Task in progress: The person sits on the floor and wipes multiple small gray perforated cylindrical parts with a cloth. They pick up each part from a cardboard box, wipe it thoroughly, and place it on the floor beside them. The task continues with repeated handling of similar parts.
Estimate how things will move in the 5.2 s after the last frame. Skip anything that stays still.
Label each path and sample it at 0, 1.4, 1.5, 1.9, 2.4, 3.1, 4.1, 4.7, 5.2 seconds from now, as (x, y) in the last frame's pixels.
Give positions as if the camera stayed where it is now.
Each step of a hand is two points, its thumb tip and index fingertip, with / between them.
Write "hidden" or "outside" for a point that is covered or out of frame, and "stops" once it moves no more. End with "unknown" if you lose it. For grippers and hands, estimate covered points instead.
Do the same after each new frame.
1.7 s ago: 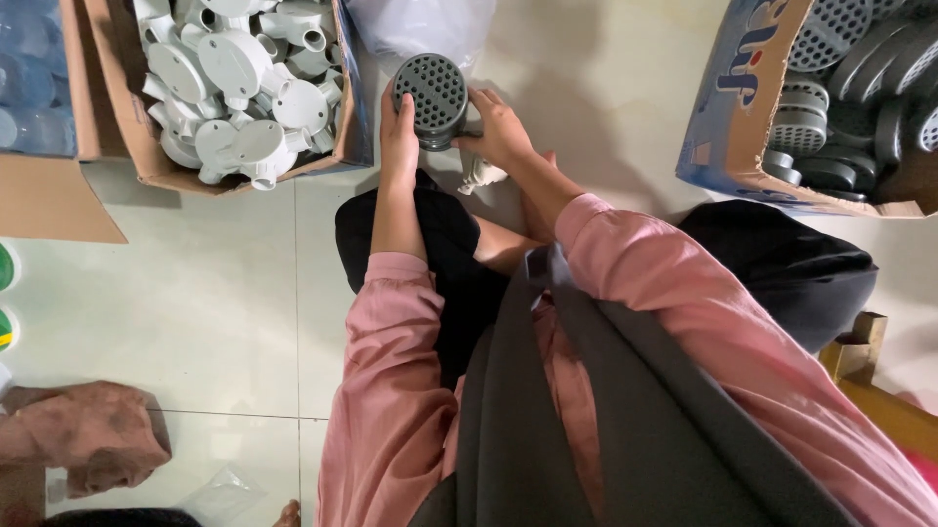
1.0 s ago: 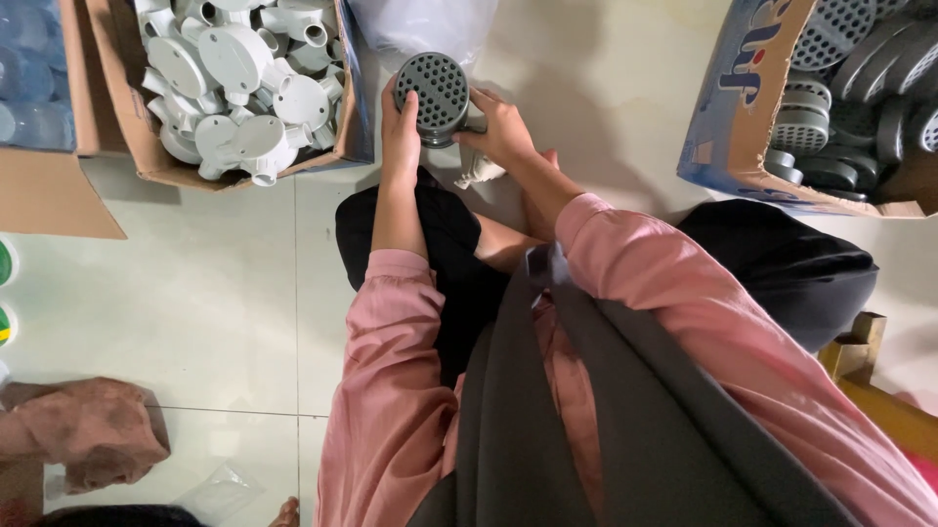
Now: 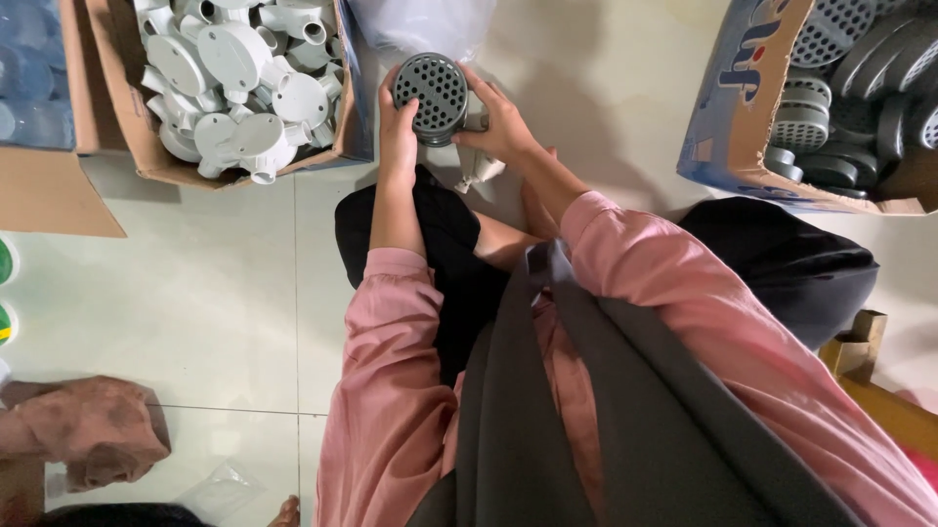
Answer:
gray perforated round cover: hidden hidden hidden hidden hidden outside (794, 187) (653, 248) (653, 264)
beige wiping cloth: (479, 164) (634, 199) (678, 210) (779, 247) (835, 204) outside (866, 182) (668, 240) (677, 220)
left hand: (414, 99)/(400, 67) (458, 135)/(420, 96) (530, 177)/(518, 140) (808, 250)/(824, 206) (918, 147)/(922, 132) (904, 134)/outside (765, 220)/(829, 126) (661, 219)/(633, 169) (658, 211)/(620, 161)
right hand: (453, 140)/(462, 61) (657, 178)/(652, 145) (701, 197)/(704, 156) (778, 223)/(772, 206) (817, 199)/(812, 180) outside (878, 185)/(852, 159) (667, 274)/(653, 220) (672, 236)/(655, 220)

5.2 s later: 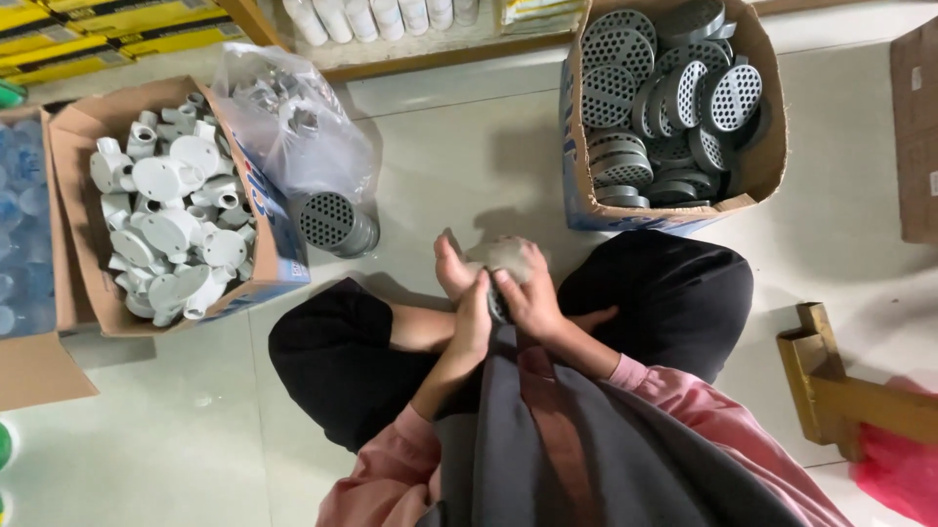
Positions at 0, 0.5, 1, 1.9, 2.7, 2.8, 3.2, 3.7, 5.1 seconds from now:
gray perforated round cover: (497, 299) (481, 278) (493, 262) (488, 255) (437, 253) (452, 253) (489, 262) (496, 258) (469, 297)
beige wiping cloth: (501, 258) (488, 222) (512, 215) (540, 246) (543, 266) (555, 263) (512, 219) (533, 250) (480, 306)
left hand: (482, 255)/(440, 225) (453, 269)/(449, 239) (469, 272)/(482, 251) (486, 294)/(471, 245) (418, 283)/(413, 239) (438, 283)/(432, 243) (478, 292)/(451, 238) (493, 283)/(475, 230) (439, 282)/(445, 244)
right hand: (498, 271)/(487, 262) (483, 218)/(484, 250) (506, 227)/(498, 207) (533, 255)/(512, 243) (540, 283)/(526, 272) (539, 285)/(524, 258) (509, 231)/(492, 191) (524, 234)/(508, 237) (479, 288)/(456, 291)

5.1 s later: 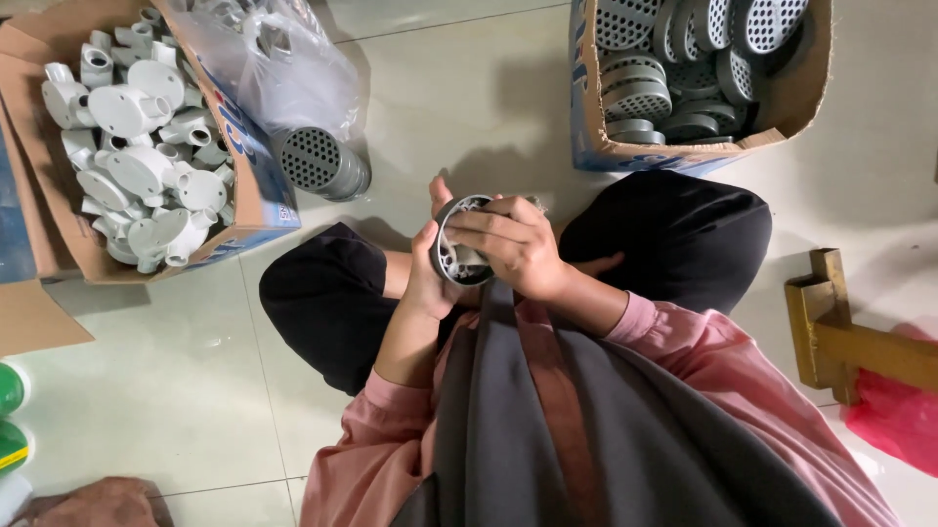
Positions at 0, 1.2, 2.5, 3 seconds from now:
beige wiping cloth: (475, 252) (492, 254) (481, 269) (489, 229)
left hand: (433, 226)/(439, 184) (462, 237)/(466, 193) (424, 221)/(434, 182) (426, 220)/(432, 180)
right hand: (474, 232)/(449, 236) (510, 257)/(479, 244) (489, 254)/(452, 267) (513, 216)/(463, 212)

